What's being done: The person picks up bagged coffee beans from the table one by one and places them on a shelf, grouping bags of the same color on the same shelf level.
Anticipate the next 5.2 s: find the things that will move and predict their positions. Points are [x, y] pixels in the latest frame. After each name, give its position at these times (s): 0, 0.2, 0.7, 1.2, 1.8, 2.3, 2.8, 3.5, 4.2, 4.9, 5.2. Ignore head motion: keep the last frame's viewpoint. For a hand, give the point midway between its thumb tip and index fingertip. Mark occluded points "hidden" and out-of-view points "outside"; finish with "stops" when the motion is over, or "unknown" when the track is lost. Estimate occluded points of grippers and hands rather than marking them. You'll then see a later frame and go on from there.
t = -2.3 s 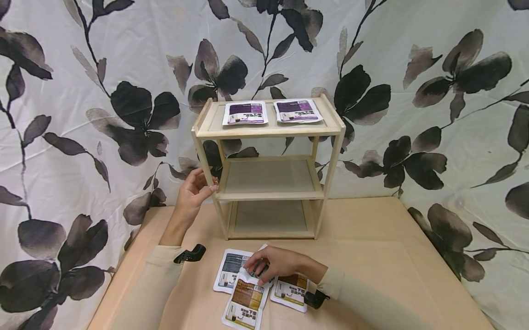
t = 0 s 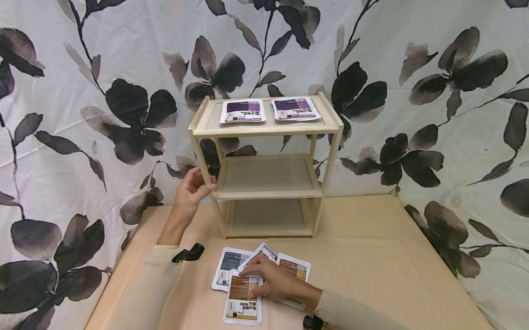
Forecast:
brown coffee bag: [243, 299] [243, 299] [246, 296] [248, 297] [249, 289] [252, 270] [255, 250] [262, 228] [272, 199] [278, 173] [280, 169]
right hand: [249, 287] [250, 287] [250, 280] [247, 286] [249, 279] [256, 259] [261, 239] [273, 215] [286, 187] [294, 161] [297, 157]

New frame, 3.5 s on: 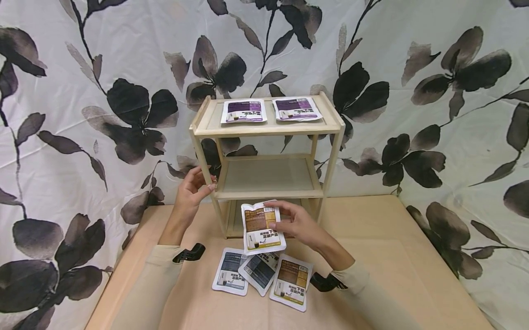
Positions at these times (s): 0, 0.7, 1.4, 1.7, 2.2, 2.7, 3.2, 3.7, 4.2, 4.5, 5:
brown coffee bag: [263, 228] [273, 199] [279, 173] [281, 170] [285, 170] [283, 174] stops
right hand: [274, 216] [287, 187] [295, 162] [298, 157] [302, 157] [301, 161] [293, 169] [278, 198] [278, 226] [281, 239] [293, 255]

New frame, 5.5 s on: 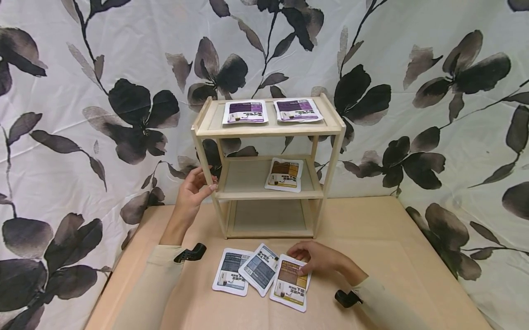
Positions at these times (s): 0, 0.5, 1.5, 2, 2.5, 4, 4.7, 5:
brown coffee bag: [291, 282] [288, 279] [288, 271] [288, 273] [287, 269] [280, 240] [275, 218] [272, 209]
right hand: [299, 265] [294, 268] [291, 257] [292, 261] [292, 256] [289, 228] [287, 208] [284, 198]

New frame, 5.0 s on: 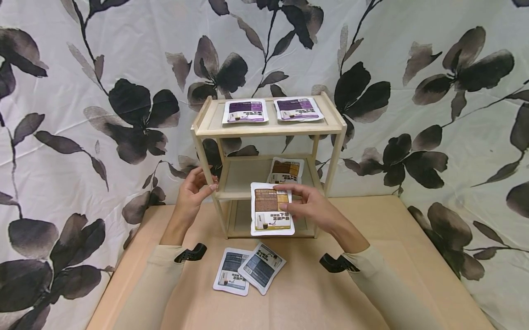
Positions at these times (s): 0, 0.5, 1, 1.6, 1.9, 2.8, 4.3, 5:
brown coffee bag: [272, 209] [264, 193] [259, 182] [254, 174] stops
right hand: [284, 197] [277, 182] [273, 172] [267, 165] [264, 162] [268, 162] [259, 212] [260, 237]

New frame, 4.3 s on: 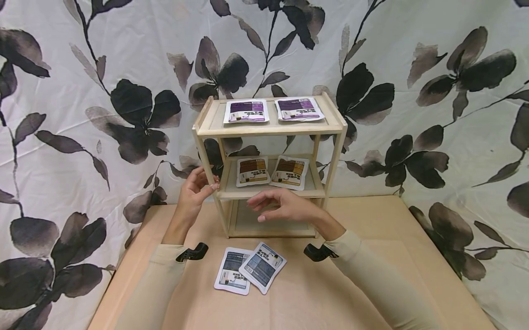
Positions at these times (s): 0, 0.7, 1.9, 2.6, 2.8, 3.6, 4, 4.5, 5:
blue-gray coffee bag: [263, 268] [263, 268] [264, 269] [273, 274] [274, 275] [277, 265] [277, 258] [275, 252] [275, 238]
right hand: [260, 212] [261, 237] [263, 259] [271, 264] [276, 268] [282, 255] [283, 248] [285, 242] [288, 230]

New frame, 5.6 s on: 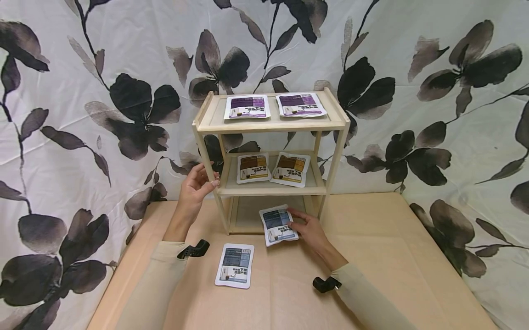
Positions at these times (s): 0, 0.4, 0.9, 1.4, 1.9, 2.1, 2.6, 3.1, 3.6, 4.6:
blue-gray coffee bag: [279, 225] [279, 218] [283, 213] stops
right hand: [294, 217] [297, 212] [303, 209] [302, 205] [295, 208] [292, 211] [279, 218] [267, 228] [259, 236] [246, 249]

